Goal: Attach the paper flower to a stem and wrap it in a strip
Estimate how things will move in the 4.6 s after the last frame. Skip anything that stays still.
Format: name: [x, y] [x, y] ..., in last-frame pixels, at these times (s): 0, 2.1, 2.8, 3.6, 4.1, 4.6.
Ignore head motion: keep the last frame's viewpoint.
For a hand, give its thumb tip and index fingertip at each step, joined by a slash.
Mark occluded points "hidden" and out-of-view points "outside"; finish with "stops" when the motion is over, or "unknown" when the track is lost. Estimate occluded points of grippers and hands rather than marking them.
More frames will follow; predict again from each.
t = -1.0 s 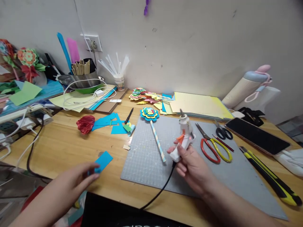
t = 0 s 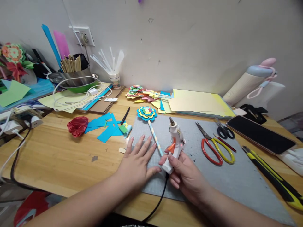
white hot glue gun: [175, 146] [58, 131] [81, 129] stops
bunch of cream and pale yellow sheets: [197, 102] [197, 102] [191, 100] [191, 97] [190, 96] [194, 85]
left hand: [160, 171]/[157, 147] [95, 112]/[83, 100] [159, 151]/[170, 147] [159, 153]/[172, 155] [159, 153]/[172, 156] unknown
right hand: [168, 154]/[166, 155] [158, 198]/[155, 191] [189, 106]/[189, 102] [190, 106]/[187, 101] [193, 101]/[192, 97] [204, 96]/[195, 89]

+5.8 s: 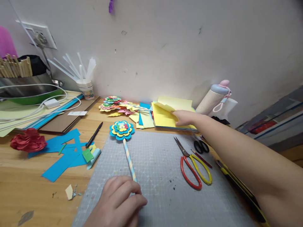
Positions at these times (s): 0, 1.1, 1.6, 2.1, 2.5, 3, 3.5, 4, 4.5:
yellow paper piece: [165, 113] [168, 108] [169, 106] [169, 104] [178, 125] [181, 206] [155, 200] [161, 198] [149, 184]
bunch of cream and pale yellow sheets: [175, 103] [181, 104] [183, 104] [181, 108] [178, 113] stops
left hand: [133, 203]/[145, 205] [132, 200]/[145, 204] [131, 200]/[145, 205] [132, 201]/[144, 205] [130, 195]/[141, 189] [139, 193]/[143, 184] [130, 182]/[135, 172] outside/[158, 222] [132, 189]/[130, 205]
right hand: [173, 121]/[171, 118] [173, 116]/[173, 112] [173, 114]/[172, 110] [176, 103]/[174, 105] [197, 128]/[180, 123] outside/[183, 221] [169, 224]/[151, 213] [173, 210]/[154, 210] [185, 171]/[187, 174]

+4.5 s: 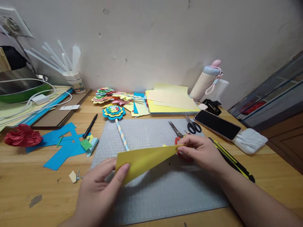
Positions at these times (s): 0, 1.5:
yellow paper piece: [144, 161] [148, 128]
left hand: [128, 165]/[128, 178] [120, 157]/[125, 158]
right hand: [177, 147]/[179, 150] [176, 138]/[165, 131]

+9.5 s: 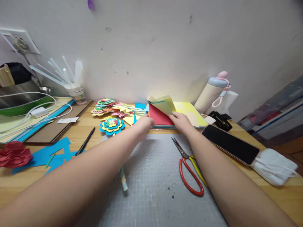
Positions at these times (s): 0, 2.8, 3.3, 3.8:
bunch of cream and pale yellow sheets: [166, 105] [187, 92] [190, 91] [192, 89]
left hand: [154, 114]/[154, 114] [163, 96]/[160, 96] [167, 98]/[166, 99] [161, 102]/[160, 104]
right hand: [167, 116]/[167, 113] [189, 105]/[183, 106] [192, 103]/[186, 108] [192, 104]/[186, 104]

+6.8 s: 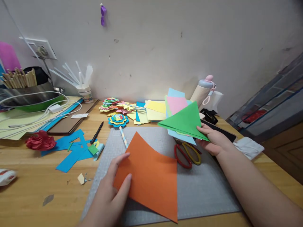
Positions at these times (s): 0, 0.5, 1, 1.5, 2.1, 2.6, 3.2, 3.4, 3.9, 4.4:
bunch of green, pink and blue papers: [182, 119] [167, 109] [167, 116] stops
orange paper sheet: [149, 177] [147, 177] [145, 178] [153, 181] [156, 181] [160, 176] [157, 175] [157, 173] stops
right hand: [194, 126]/[194, 122] [174, 106]/[175, 105] [166, 150]/[163, 132] [186, 164]/[178, 158] [190, 153]/[184, 147] [167, 210]/[154, 203] [168, 208]/[153, 200] [166, 210]/[153, 200] [164, 199]/[154, 198] [162, 199]/[151, 196]

